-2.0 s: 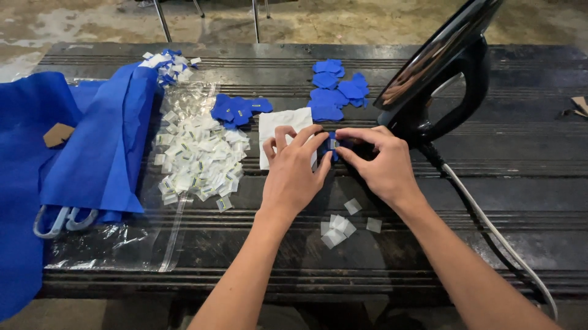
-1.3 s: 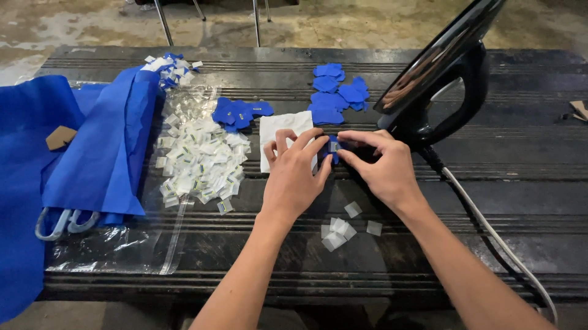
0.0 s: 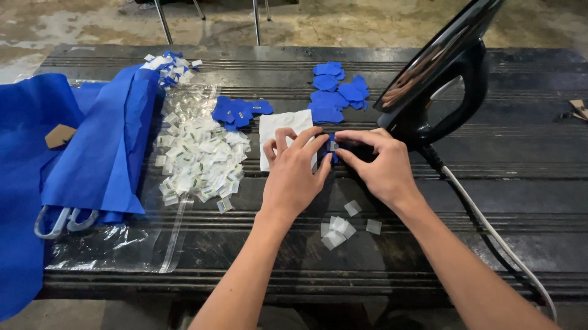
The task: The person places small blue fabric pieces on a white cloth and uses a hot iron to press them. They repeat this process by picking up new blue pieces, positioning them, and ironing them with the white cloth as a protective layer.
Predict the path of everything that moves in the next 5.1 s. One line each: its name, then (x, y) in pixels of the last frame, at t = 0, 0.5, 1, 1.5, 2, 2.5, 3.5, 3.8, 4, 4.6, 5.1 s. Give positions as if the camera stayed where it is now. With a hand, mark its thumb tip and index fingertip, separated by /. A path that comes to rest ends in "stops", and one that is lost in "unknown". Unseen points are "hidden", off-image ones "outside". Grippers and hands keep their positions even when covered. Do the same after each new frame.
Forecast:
white cloth: (287, 139) (287, 139) (287, 139) (287, 139) (287, 139) (287, 139) (288, 141) (289, 134) (310, 125) (348, 143) (342, 149)
left hand: (329, 159)/(328, 139) (330, 158)/(328, 139) (330, 157)/(329, 137) (330, 157)/(329, 140) (330, 158)/(326, 137) (331, 158)/(327, 138) (306, 143)/(290, 135) (300, 134)/(291, 128) (324, 136)/(313, 123) (317, 134)/(303, 105) (310, 145)/(316, 137)
right hand: (336, 151)/(335, 134) (337, 152)/(336, 134) (335, 151)/(335, 133) (337, 151)/(337, 132) (335, 151)/(336, 133) (337, 152)/(338, 132) (345, 144)/(344, 130) (347, 139)/(345, 129) (348, 134)/(341, 139) (359, 130)/(360, 156) (354, 133)/(364, 127)

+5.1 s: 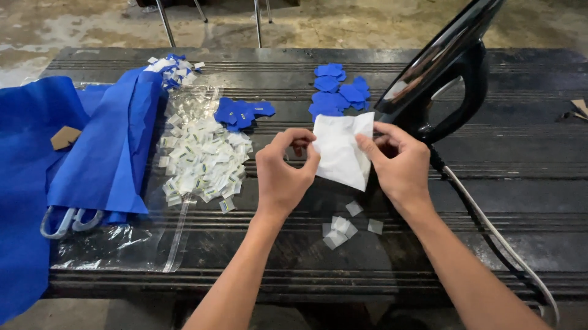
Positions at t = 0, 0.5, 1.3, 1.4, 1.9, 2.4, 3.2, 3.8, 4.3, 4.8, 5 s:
black clothes iron: (438, 81) (438, 81) (438, 81) (438, 81) (438, 81) (437, 70) (411, 159) stops
left hand: (311, 146)/(317, 138) (310, 144)/(311, 139) (304, 147)/(308, 141) (302, 146)/(307, 140) (301, 142)/(307, 140) (297, 140)/(304, 140) (293, 146)/(301, 143) (311, 153)/(314, 144) (313, 153)/(314, 145) (313, 152)/(312, 139) (313, 154)/(311, 139)
right hand: (355, 133)/(365, 127) (351, 138)/(360, 130) (364, 131)/(371, 128) (374, 129)/(374, 130) (442, 116)/(457, 132) (460, 78)/(465, 87) (397, 131)/(421, 133) (389, 132)/(416, 132) (379, 130)/(409, 131) (384, 128)/(414, 127) (383, 126)/(413, 131)

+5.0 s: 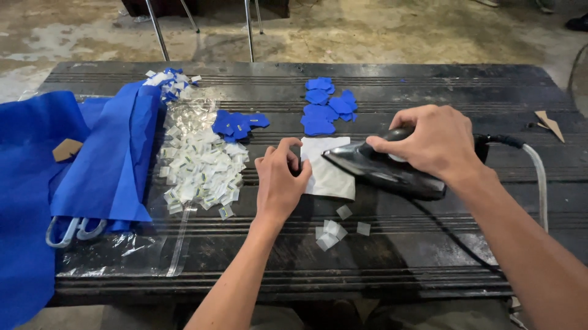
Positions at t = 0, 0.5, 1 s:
black clothes iron: (390, 165) (406, 104) (417, 90)
right hand: (367, 138)/(394, 142) (421, 62)/(430, 88) (457, 81)/(451, 90)

